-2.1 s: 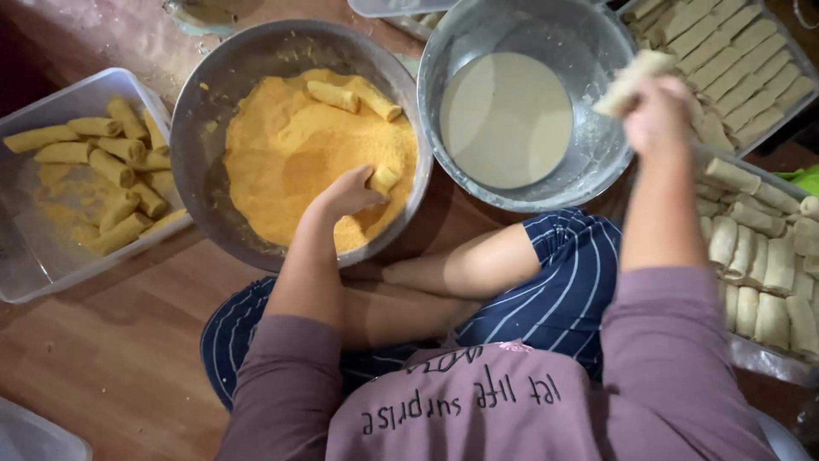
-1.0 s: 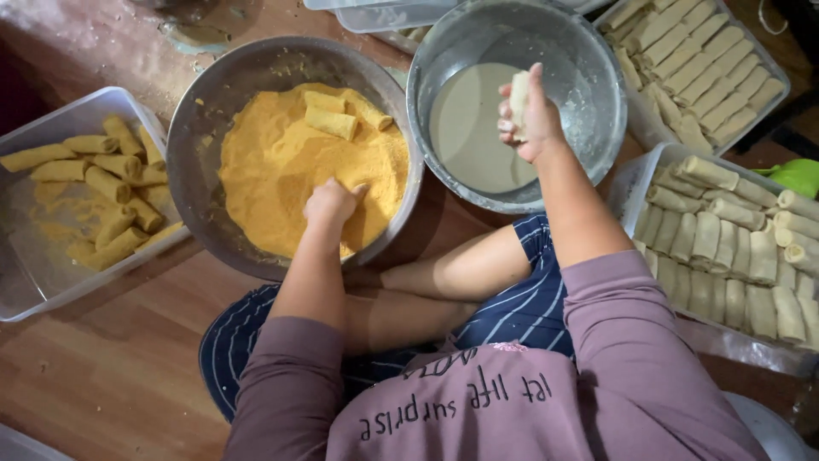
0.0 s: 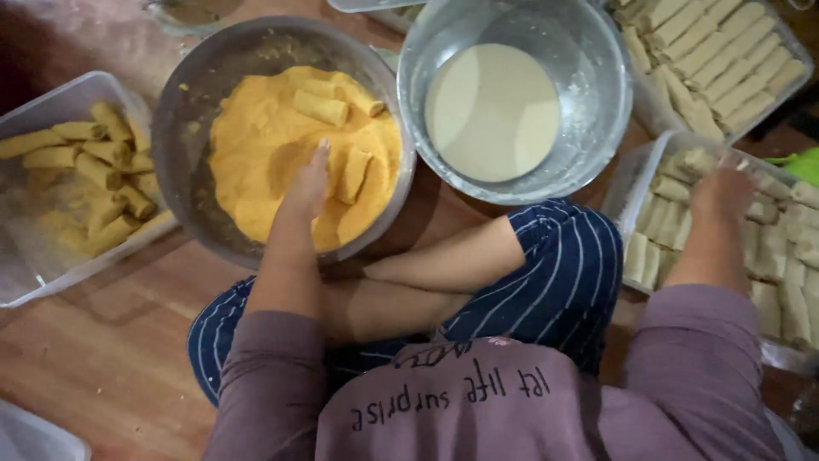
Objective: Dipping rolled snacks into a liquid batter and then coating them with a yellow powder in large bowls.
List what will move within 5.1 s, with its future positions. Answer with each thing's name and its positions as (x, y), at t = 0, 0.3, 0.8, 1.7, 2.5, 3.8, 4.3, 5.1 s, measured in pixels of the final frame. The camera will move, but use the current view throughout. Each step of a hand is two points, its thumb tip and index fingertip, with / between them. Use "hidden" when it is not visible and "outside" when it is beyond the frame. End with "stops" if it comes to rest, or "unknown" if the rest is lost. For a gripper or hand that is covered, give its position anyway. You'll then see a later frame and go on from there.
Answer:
rolled snack: (352, 175) (359, 176) (357, 164) (269, 113) stops
rolled snack: hidden (762, 138) (526, 78) (489, 107) (345, 168) (336, 120) (338, 74) (338, 74)
rolled snack: hidden hidden hidden hidden hidden (490, 121) (494, 96) (348, 164)
left hand: (321, 146)/(326, 153) (355, 198)/(341, 184) (358, 182)/(352, 180) (351, 185)/(321, 180) (361, 188)/(336, 164) (323, 143)/(313, 126) (353, 190)/(324, 170) (352, 178)/(339, 172)
right hand: (716, 182)/(724, 161) (744, 145)/(774, 142) (527, 82)/(538, 67) (472, 96)/(471, 104) (627, 67)/(634, 55) (489, 119)/(494, 113) (477, 78)/(480, 89) (584, 62)/(580, 52)

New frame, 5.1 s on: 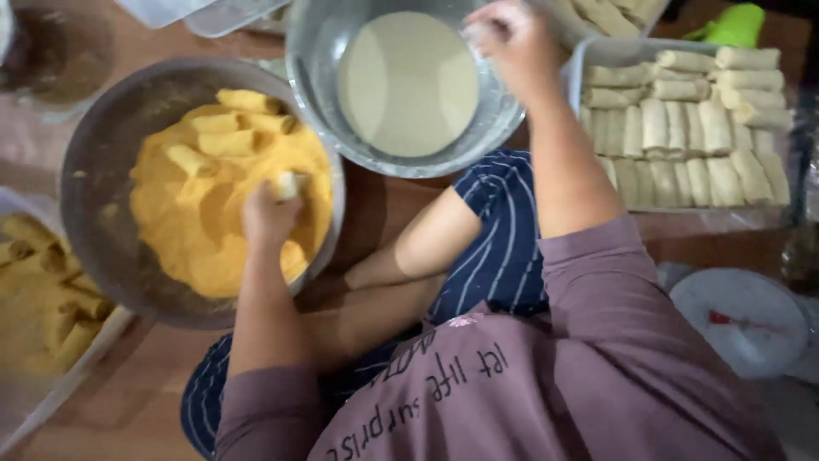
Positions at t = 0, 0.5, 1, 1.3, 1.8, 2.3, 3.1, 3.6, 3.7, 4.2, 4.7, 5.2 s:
rolled snack: (288, 188) (292, 193) (311, 182) (300, 192) (258, 126) stops
rolled snack: hidden hidden (551, 26) (434, 77) (424, 81) (309, 208) (291, 201) (278, 201) (274, 199) (165, 141) (154, 134) (154, 134)
rolled snack: hidden hidden hidden hidden hidden hidden hidden (515, 1) (441, 25) (406, 85) (404, 77) (310, 194)
left hand: (294, 202)/(280, 199) (257, 185)/(267, 183) (309, 209)/(291, 171) (300, 198)/(294, 200) (292, 188)/(257, 180) (277, 175)/(282, 188) (246, 184)/(259, 185) (290, 205)/(279, 205) (286, 201)/(276, 208) (221, 172)/(208, 165) (306, 200)/(272, 205) (319, 205)/(293, 183)
right hand: (479, 32)/(472, 23) (613, 94)/(620, 96) (558, 22)/(564, 10) (446, 88)/(447, 79) (405, 64)/(407, 64) (321, 194)/(307, 188) (605, 139)/(612, 126) outside (442, 27)/(440, 23) (401, 75)/(406, 74) (388, 92)/(399, 73) (352, 113)/(335, 114)

